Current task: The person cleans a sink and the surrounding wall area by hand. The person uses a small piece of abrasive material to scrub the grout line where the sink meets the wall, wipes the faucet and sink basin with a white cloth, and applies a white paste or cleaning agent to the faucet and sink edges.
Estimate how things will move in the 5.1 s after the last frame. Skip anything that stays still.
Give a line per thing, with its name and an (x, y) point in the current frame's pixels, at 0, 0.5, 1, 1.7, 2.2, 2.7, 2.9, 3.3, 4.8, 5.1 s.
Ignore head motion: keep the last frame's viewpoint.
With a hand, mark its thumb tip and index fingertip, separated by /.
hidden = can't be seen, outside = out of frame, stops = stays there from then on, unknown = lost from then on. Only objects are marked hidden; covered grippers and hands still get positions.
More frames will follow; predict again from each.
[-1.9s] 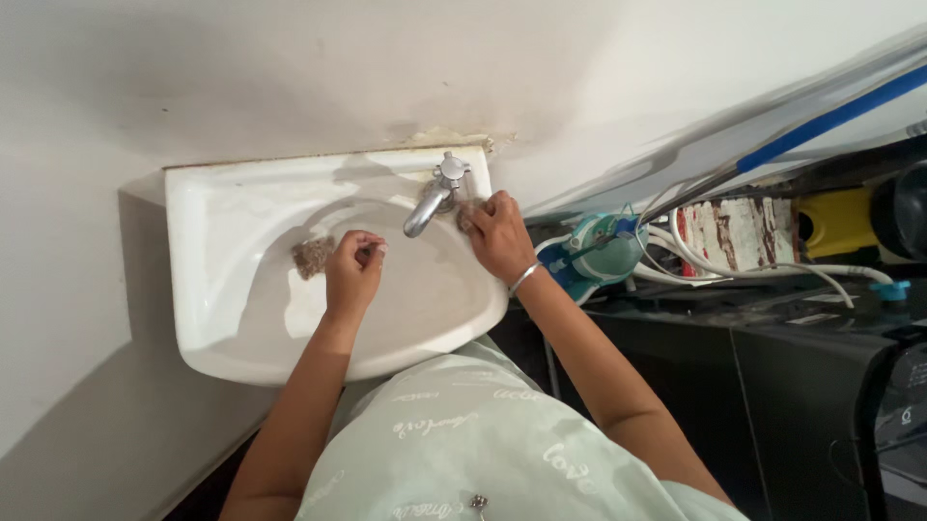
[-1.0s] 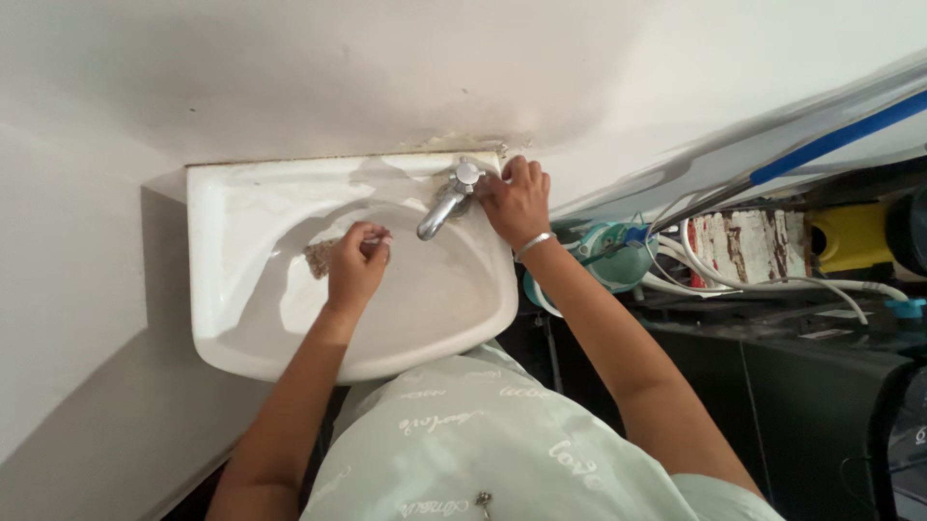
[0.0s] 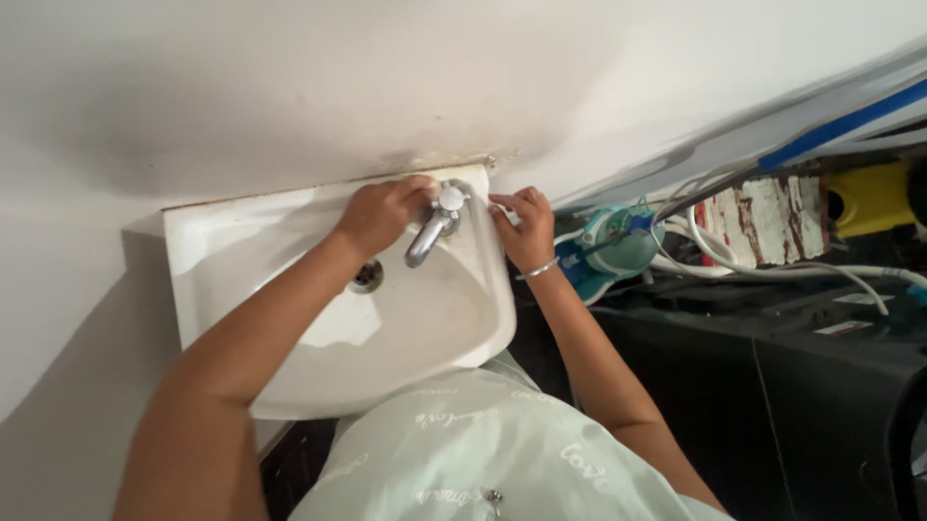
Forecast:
small grey steel wool scrubber: (472, 191) (471, 178) (375, 209) (444, 177) (424, 179) (406, 191) (424, 180) (420, 179) (354, 193) (435, 174)
left hand: (418, 204)/(428, 198) (447, 193)/(461, 185) (367, 219)/(371, 210) (431, 200)/(427, 186) (419, 195)/(415, 182) (405, 198)/(401, 197) (409, 200)/(410, 199) (420, 196)/(419, 195) (341, 199)/(346, 200) (424, 191)/(431, 185)
right hand: (494, 211)/(493, 198) (497, 240)/(496, 229) (498, 240)/(497, 231) (492, 242)/(495, 234) (489, 248)/(495, 241) (488, 248)/(496, 243) (488, 248)/(496, 243) (487, 249)/(496, 245) (491, 251)/(503, 250) (489, 253)/(503, 252)

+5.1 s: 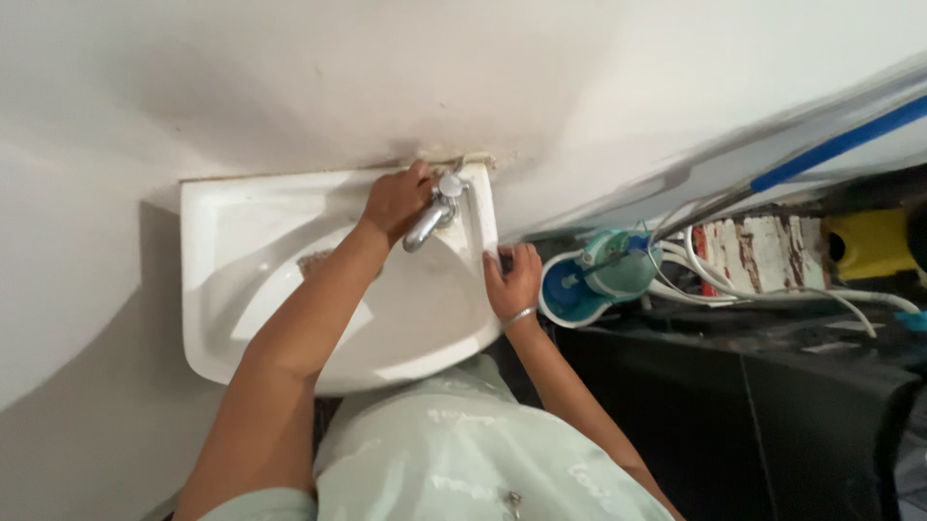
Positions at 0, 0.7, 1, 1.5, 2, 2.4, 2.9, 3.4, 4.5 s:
small grey steel wool scrubber: (442, 172) (359, 178) (438, 174) (440, 169) (403, 176) (349, 180) (335, 184) (327, 186) (353, 179)
left hand: (430, 188)/(437, 183) (348, 188)/(353, 190) (435, 190)/(432, 184) (429, 184)/(430, 178) (396, 187)/(402, 184) (344, 182)/(352, 182) (317, 183)/(328, 179) (314, 190)/(320, 189) (343, 183)/(349, 184)

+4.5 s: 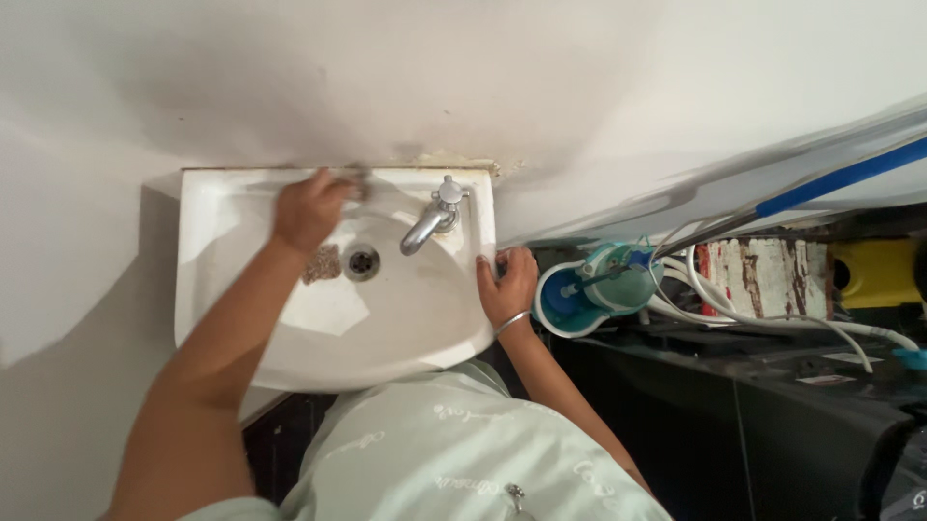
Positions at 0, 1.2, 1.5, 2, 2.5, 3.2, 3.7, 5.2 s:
small grey steel wool scrubber: (356, 182) (325, 223) (427, 280) (463, 243) (467, 228) (465, 221) (465, 264) (457, 209)
left hand: (346, 186)/(352, 187) (328, 238)/(323, 226) (426, 292)/(421, 279) (418, 280)/(413, 270) (407, 271)/(401, 261) (403, 273)/(397, 262) (440, 294)/(443, 271) (420, 252)/(414, 248)
right hand: (482, 259)/(499, 263) (467, 257)/(476, 244) (416, 285)/(429, 262) (458, 257)/(459, 235) (451, 250)/(458, 226) (458, 226)/(471, 197) (466, 271)/(466, 245) (462, 204)/(467, 187)

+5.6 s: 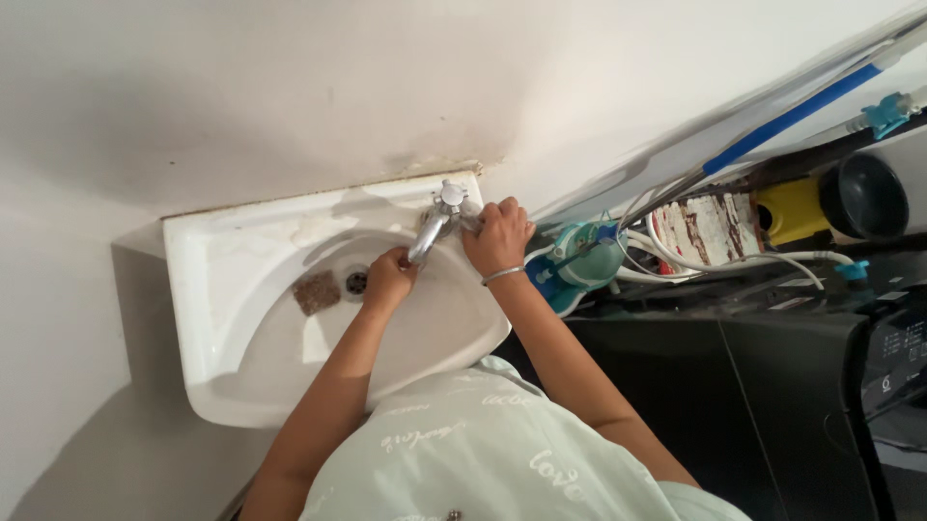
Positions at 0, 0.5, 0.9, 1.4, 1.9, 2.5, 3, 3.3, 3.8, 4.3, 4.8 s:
small grey steel wool scrubber: (471, 223) (476, 221) (477, 224) (478, 231) (473, 235) (471, 218) (463, 209) (471, 212) (477, 174) hidden hidden
left hand: (415, 261)/(411, 252) (416, 265)/(413, 255) (409, 262)/(409, 255) (407, 266)/(408, 261) (417, 276)/(405, 276) (422, 279)/(410, 278) (418, 280)/(406, 277) (406, 282)/(393, 279) (406, 287)/(393, 282) (400, 283)/(390, 280) (407, 285)/(398, 282)
right hand: (470, 228)/(481, 222) (471, 230)/(485, 223) (471, 236)/(488, 228) (474, 243)/(490, 236) (469, 246)/(484, 237) (464, 220)/(478, 215) (466, 203)/(470, 196) (469, 219)/(484, 210) (476, 188)/(481, 179) (480, 183)/(486, 169) (469, 176)/(469, 165)

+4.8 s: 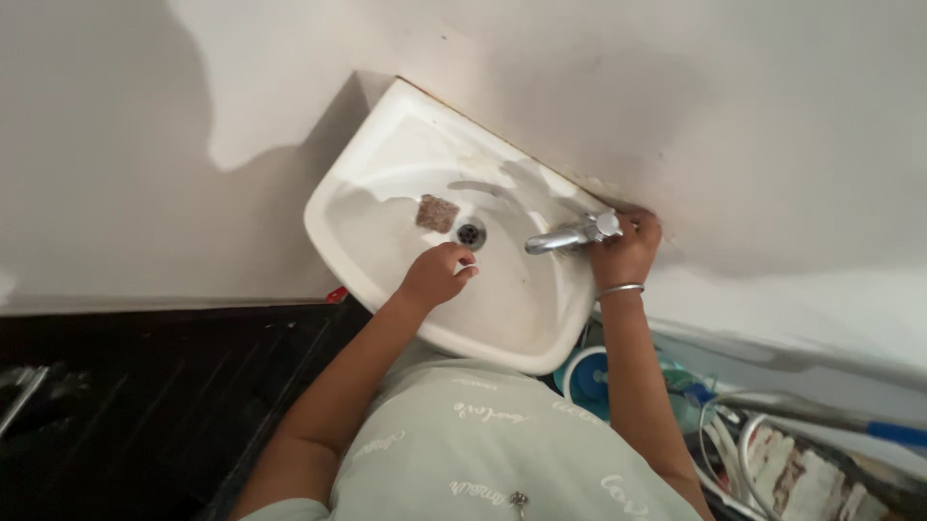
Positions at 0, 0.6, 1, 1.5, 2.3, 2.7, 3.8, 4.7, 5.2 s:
small grey steel wool scrubber: hidden hidden (570, 250) (575, 262) (611, 234) (620, 257) (621, 254) (561, 271) (572, 287)
left hand: (474, 271)/(469, 263) (465, 269)/(461, 261) (463, 271)/(458, 262) (460, 269)/(455, 261) (467, 269)/(459, 260) (470, 260)/(465, 256) (470, 253)/(466, 254) (562, 277)/(538, 259) (570, 301)/(573, 279)
right hand: (603, 232)/(611, 223) (585, 224)/(585, 213) (585, 240)/(600, 242) (577, 264)/(589, 262) (596, 237)/(613, 241) (602, 255)/(613, 253) (608, 253)/(621, 250) (591, 278)/(589, 263) (586, 273)/(587, 267)

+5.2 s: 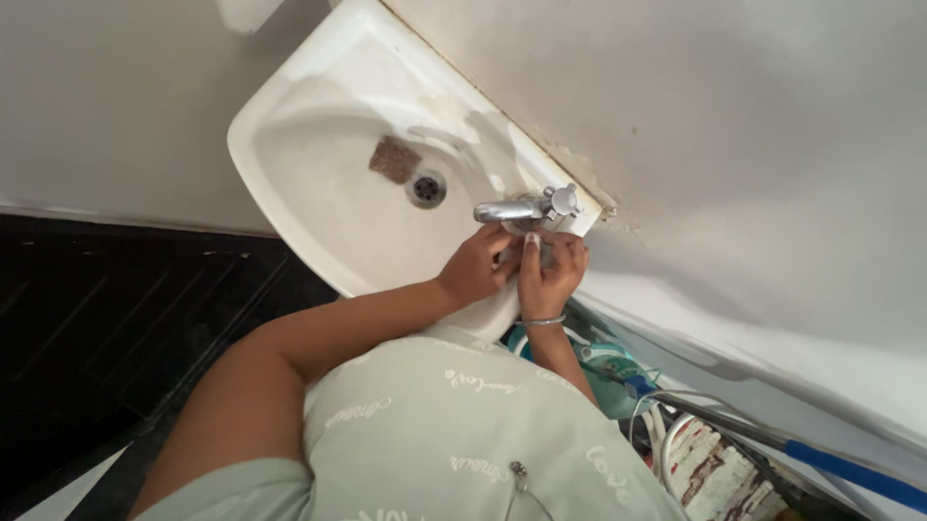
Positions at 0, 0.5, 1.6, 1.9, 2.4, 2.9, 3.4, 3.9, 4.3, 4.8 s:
small grey steel wool scrubber: (516, 249) (492, 208) (495, 226) (497, 222) (498, 213) (499, 205) (499, 195) (505, 242) (543, 221) (533, 226)
left hand: (510, 263)/(518, 240) (491, 216)/(493, 192) (486, 226)/(480, 203) (486, 233)/(490, 213) (480, 213)/(481, 198) (488, 213)/(487, 197) (484, 216)/(487, 192) (487, 255)/(492, 223) (453, 239)/(453, 221) (440, 229)/(440, 217)
right hand: (532, 237)/(535, 231) (528, 237)/(531, 231) (520, 233)/(521, 231) (522, 230)/(525, 226) (558, 237)/(534, 223) (560, 238)/(538, 224) (555, 235)/(536, 226) (487, 249)/(522, 227) (530, 226)/(551, 211) (518, 225)/(544, 207)

